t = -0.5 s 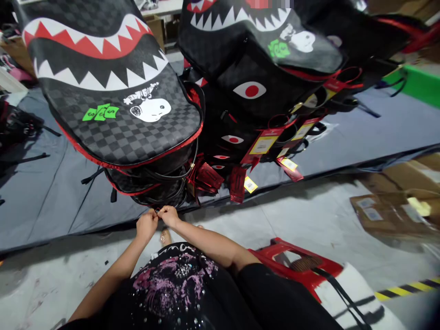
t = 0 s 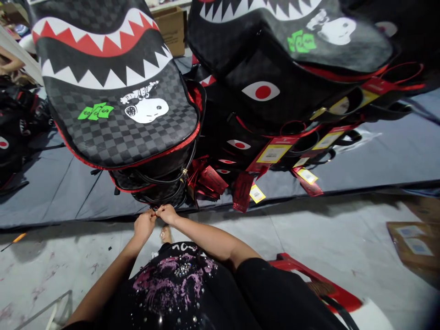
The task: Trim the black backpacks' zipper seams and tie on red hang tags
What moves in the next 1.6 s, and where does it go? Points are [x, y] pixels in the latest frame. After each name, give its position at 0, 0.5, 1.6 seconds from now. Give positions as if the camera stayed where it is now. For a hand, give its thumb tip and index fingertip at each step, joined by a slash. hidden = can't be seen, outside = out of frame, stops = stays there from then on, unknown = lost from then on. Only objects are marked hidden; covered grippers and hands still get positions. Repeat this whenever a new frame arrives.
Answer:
left hand: [154, 217]/[155, 215] [193, 197]/[198, 190] [187, 203]/[189, 204]

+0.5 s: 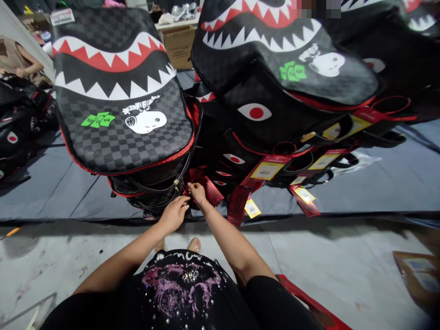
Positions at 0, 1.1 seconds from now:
left hand: [185, 206]/[191, 200] [179, 212]/[182, 212]

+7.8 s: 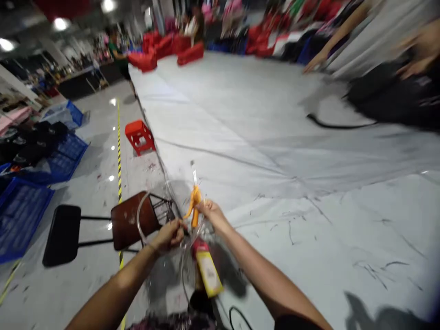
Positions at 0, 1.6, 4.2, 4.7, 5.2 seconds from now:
orange air blow gun with clear hose: [195, 204] [220, 203] [317, 143] hidden hidden
red hang tag with yellow label: [208, 268] [247, 256] hidden outside hidden
left hand: [184, 215]/[186, 228] [218, 214]/[218, 221] [302, 118]/[297, 122] unknown
right hand: [195, 209]/[203, 212] [222, 211]/[218, 214] unknown

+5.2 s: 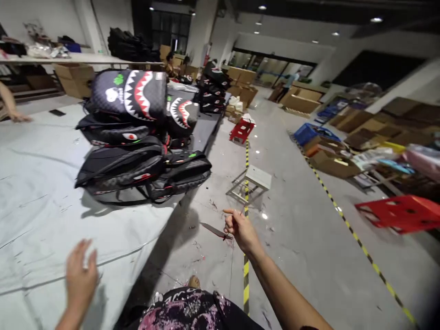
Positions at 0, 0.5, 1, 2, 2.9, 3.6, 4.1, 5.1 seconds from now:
red hang tag with yellow label: [216, 230] [310, 235] [276, 163] [247, 118] [237, 99] [236, 99] stops
left hand: [102, 244]/[98, 235] [280, 213]/[282, 210] [280, 155]/[279, 158] [245, 111]/[243, 113] [233, 99]/[233, 99] unknown
right hand: [232, 207]/[225, 210] [275, 214]/[271, 220] [274, 164]/[268, 164] [258, 115]/[254, 118] [238, 96]/[236, 98] [234, 98]/[234, 99] [236, 97]/[237, 98] [237, 94]/[237, 96]

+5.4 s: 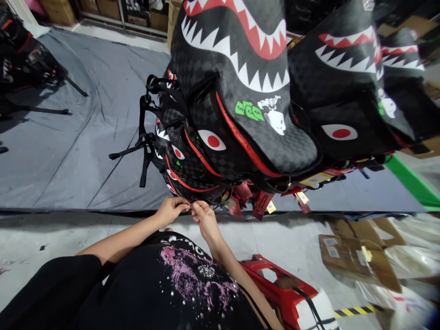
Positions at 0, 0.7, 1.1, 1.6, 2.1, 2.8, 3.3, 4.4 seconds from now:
left hand: [188, 205]/[191, 208] [187, 208]/[187, 213] [187, 210]/[184, 210] [191, 205]/[185, 208] [194, 207]/[189, 208] [194, 208]/[189, 207] [192, 205]/[188, 206] [198, 218]/[198, 218]
right hand: [193, 203]/[194, 205] [189, 202]/[189, 204] [188, 204]/[188, 206] [188, 202]/[188, 203] [191, 203]/[192, 204] [193, 206]/[194, 206] [192, 203]/[192, 203] [200, 213]/[201, 216]

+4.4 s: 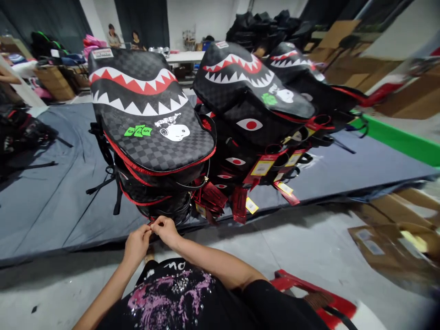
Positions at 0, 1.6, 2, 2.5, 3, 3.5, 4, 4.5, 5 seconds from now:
red hang tag with yellow label: hidden [216, 200] [175, 223] [138, 206] [136, 212] [135, 218] [138, 215] hidden hidden
left hand: [150, 231]/[153, 232] [213, 189]/[212, 189] [169, 214]/[173, 217] [126, 209]/[133, 202] [138, 200]/[144, 200] [125, 217]/[132, 200] [137, 208]/[143, 203] [146, 207]/[150, 204] [145, 205]/[148, 205]
right hand: [153, 227]/[153, 229] [213, 205]/[213, 213] [179, 217]/[178, 218] [144, 198]/[147, 195] [148, 198]/[151, 197] [153, 203]/[159, 202] [148, 212]/[154, 208] [144, 202]/[152, 201] [141, 199]/[149, 200]

